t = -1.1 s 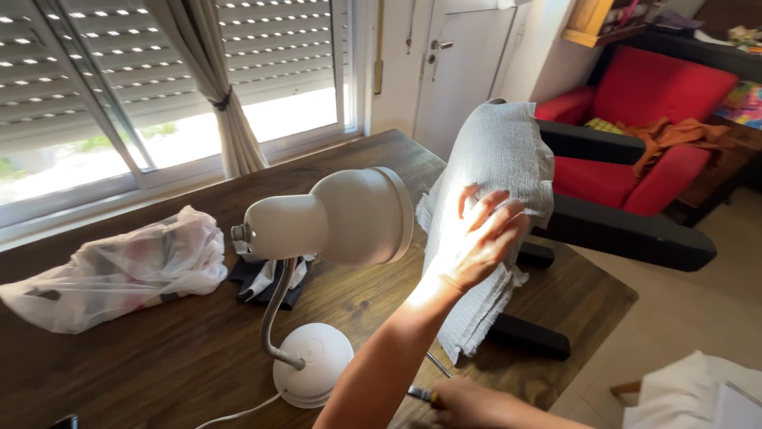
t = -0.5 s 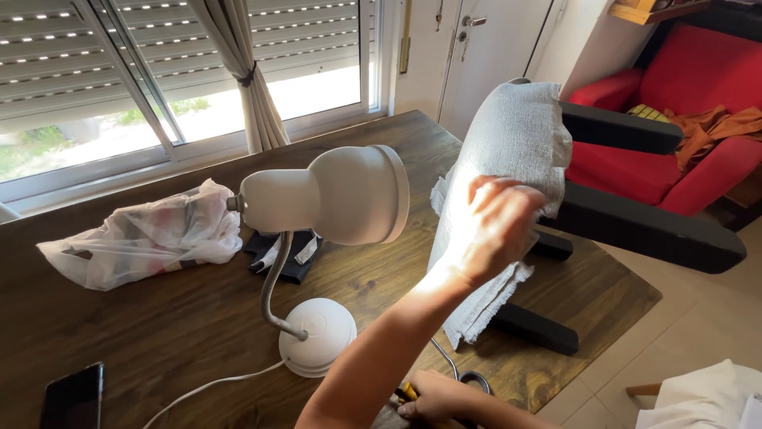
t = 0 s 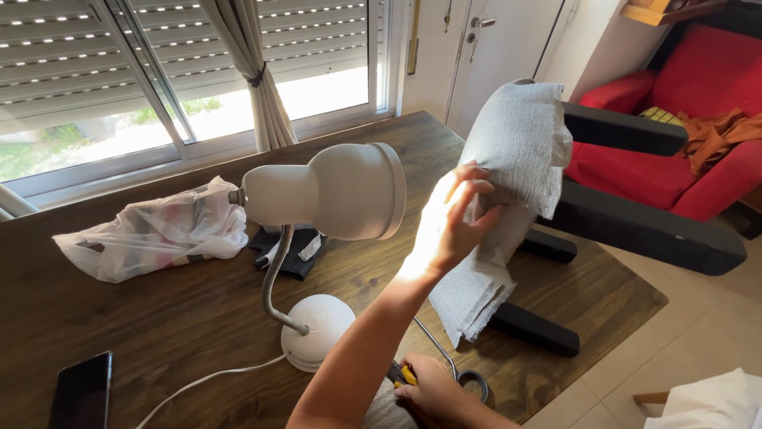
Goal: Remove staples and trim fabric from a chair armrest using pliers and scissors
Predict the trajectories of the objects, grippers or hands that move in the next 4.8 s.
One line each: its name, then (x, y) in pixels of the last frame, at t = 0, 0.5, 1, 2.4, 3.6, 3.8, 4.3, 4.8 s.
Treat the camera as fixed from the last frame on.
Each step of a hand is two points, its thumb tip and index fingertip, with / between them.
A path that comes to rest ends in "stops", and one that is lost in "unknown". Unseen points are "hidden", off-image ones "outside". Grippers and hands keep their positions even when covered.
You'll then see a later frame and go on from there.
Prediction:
yellow-handled pliers: (404, 375) (414, 387) stops
light gray upholstery fabric: (502, 185) (494, 189) (486, 185) (449, 167) (432, 152) stops
left hand: (498, 208)/(491, 191) (469, 215)/(467, 193) (485, 223)/(476, 201) (447, 168)/(448, 175) (484, 190)/(497, 179) (479, 197)/(495, 196) (495, 199)/(501, 193) (495, 195)/(502, 186)
right hand: (396, 391)/(405, 374) (488, 314)/(480, 299) (550, 187)/(543, 183) (512, 190)/(502, 183) (507, 183)/(507, 186) (508, 185)/(506, 184) (414, 404)/(435, 364) (407, 407)/(426, 404)

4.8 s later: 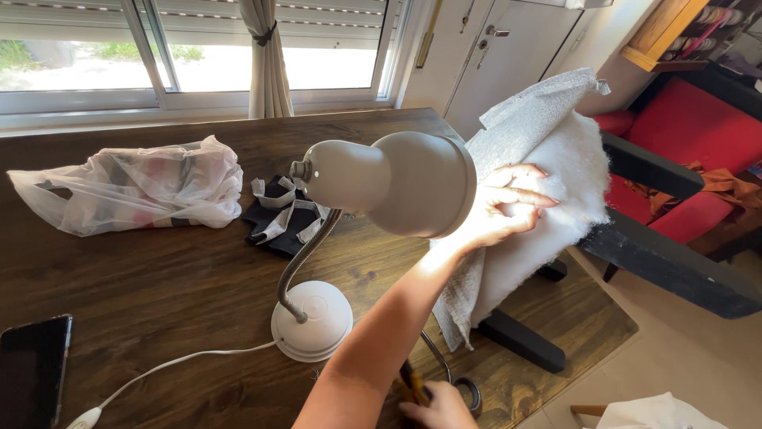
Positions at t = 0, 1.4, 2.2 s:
yellow-handled pliers: (413, 383) (522, 330) (538, 322)
left hand: (541, 211)/(551, 204) (496, 293)/(487, 293) (345, 386)/(335, 384)
right hand: (400, 407)/(418, 406) (517, 357)/(509, 353) (542, 339)/(522, 331)

